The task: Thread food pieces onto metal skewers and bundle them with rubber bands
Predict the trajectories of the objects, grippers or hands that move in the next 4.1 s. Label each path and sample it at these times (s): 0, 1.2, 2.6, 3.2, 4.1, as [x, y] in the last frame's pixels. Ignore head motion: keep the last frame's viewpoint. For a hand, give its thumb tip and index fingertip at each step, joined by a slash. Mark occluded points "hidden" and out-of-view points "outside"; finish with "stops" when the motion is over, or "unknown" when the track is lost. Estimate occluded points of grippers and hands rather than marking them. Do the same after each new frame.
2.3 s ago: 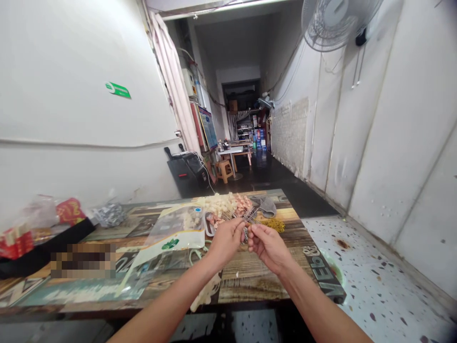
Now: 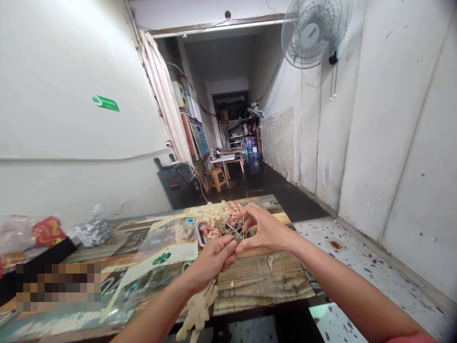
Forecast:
bunch of metal skewers with pale food pieces: [207, 291] [200, 291] [169, 267] [170, 278] [187, 288]
yellow rubber band: [241, 233] [238, 234] [226, 229] [226, 230] [222, 239]
left hand: [240, 240]/[231, 253] [240, 249]/[234, 263] [229, 236]/[223, 247] [219, 232]/[221, 239] [213, 237]/[214, 242]
right hand: [237, 251]/[239, 222] [234, 260]/[232, 224] [260, 227]/[233, 236] [259, 206]/[240, 218] [253, 235]/[252, 252]

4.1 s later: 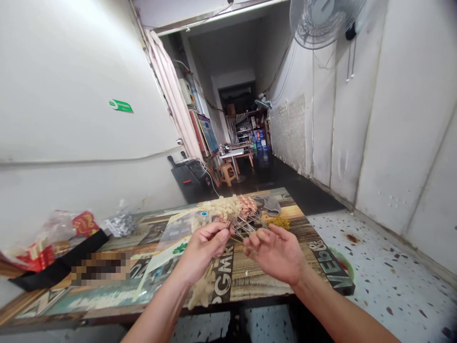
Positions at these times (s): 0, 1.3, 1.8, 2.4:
bunch of metal skewers with pale food pieces: [206, 276] [184, 259] [180, 246] [188, 265]
yellow rubber band: [236, 232] hidden [236, 221] hidden
left hand: [227, 230]/[228, 234] [234, 225]/[236, 227] [232, 228]/[233, 231] [243, 249]/[252, 253]
right hand: [267, 228]/[266, 244] [248, 256]/[236, 232] [266, 203]/[250, 200] [257, 250]/[253, 250]

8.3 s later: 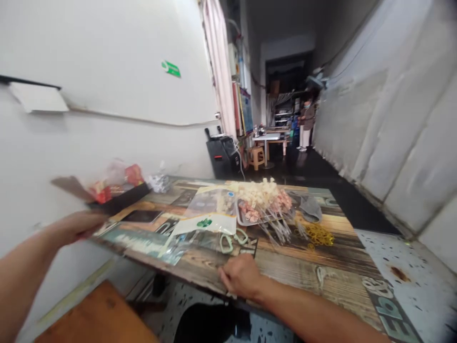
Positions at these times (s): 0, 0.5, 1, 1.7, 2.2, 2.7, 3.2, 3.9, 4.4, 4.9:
bunch of metal skewers with pale food pieces: [226, 203] [226, 203] [226, 203] [225, 206] [225, 209] [199, 243] [190, 282] [296, 215] [308, 220] [307, 219]
right hand: [221, 274]/[227, 277] [232, 241]/[234, 236] [236, 236]/[232, 234] [238, 237]/[230, 226] [238, 240]/[231, 228] [239, 240]/[232, 229] [242, 236]/[235, 226] [296, 245]/[288, 250] [307, 249]/[297, 253] [306, 246]/[301, 260]

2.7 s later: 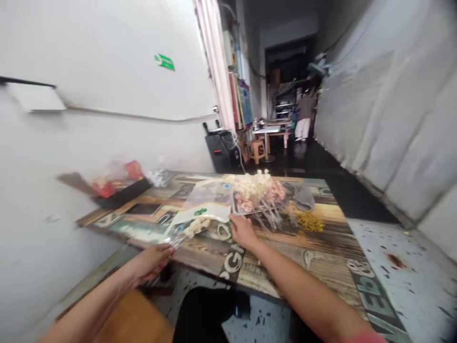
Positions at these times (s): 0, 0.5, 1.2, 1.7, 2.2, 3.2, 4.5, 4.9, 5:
bunch of metal skewers with pale food pieces: [193, 230] [182, 262] [282, 201] [293, 206] [293, 205] [276, 208] [296, 227] [282, 225] [286, 246]
left hand: [184, 248]/[172, 257] [158, 301]/[154, 320] [275, 243]/[278, 235] [287, 243]/[292, 250] [287, 240]/[292, 243] [281, 245]/[283, 239] [286, 269]/[274, 275] [258, 216]/[267, 210] [266, 217]/[270, 202]
right hand: [233, 228]/[228, 218] [237, 224]/[231, 215] [280, 229]/[273, 234] [291, 233]/[283, 237] [290, 230]/[286, 243] [275, 234]/[271, 239] [280, 256]/[285, 259] [273, 212]/[278, 220] [268, 212]/[273, 225]

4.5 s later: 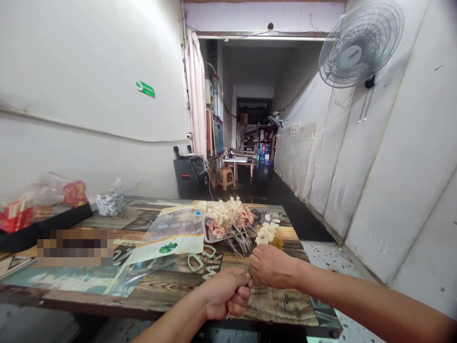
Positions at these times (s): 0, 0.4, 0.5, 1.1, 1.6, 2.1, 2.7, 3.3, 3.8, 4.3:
bunch of metal skewers with pale food pieces: [264, 240] [254, 239] [258, 254] [223, 259] [221, 276] [217, 281] [216, 285] [224, 278] [216, 280] [211, 281]
yellow rubber band: hidden hidden hidden hidden hidden hidden [267, 231] [254, 232] [251, 233] [249, 242]
left hand: [258, 274]/[249, 283] [238, 232]/[244, 228] [244, 232]/[246, 222] [221, 218]/[222, 222] [237, 231]/[238, 236] [247, 233]/[246, 239] [250, 233]/[249, 240] [252, 229]/[251, 239] [249, 231]/[248, 238] [251, 236]/[247, 244]
right hand: [252, 269]/[256, 271] [248, 229]/[251, 236] [245, 229]/[248, 240] [266, 220]/[262, 223] [272, 240]/[269, 240] [271, 229]/[271, 234] [268, 231]/[270, 232] [254, 231]/[255, 236] [254, 232]/[256, 235] [246, 248]/[253, 259]

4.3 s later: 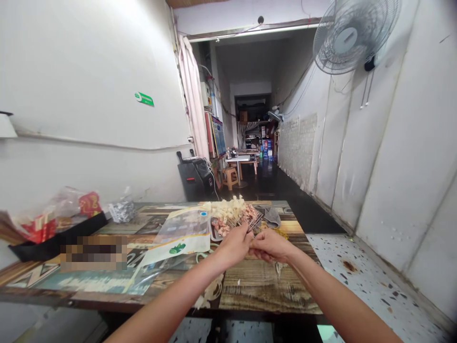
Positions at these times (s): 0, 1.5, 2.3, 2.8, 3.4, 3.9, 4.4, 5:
bunch of metal skewers with pale food pieces: [216, 276] [208, 275] [192, 259] [197, 253] [191, 251] [193, 252] [181, 236] [194, 263]
yellow rubber band: [251, 238] [237, 233] [241, 234] [231, 227] [230, 223] [231, 217] [243, 219] [231, 230]
left hand: [252, 232]/[250, 239] [238, 215]/[239, 218] [237, 223]/[235, 224] [235, 216]/[232, 219] [231, 210]/[230, 211] [232, 212]/[231, 214] [236, 225]/[231, 232] [233, 223]/[232, 223]
right hand: [248, 243]/[256, 254] [246, 270]/[247, 274] [250, 250]/[254, 251] [239, 252]/[241, 248] [238, 236]/[238, 237] [235, 234]/[236, 236] [255, 210]/[247, 209] [239, 267]/[226, 267]

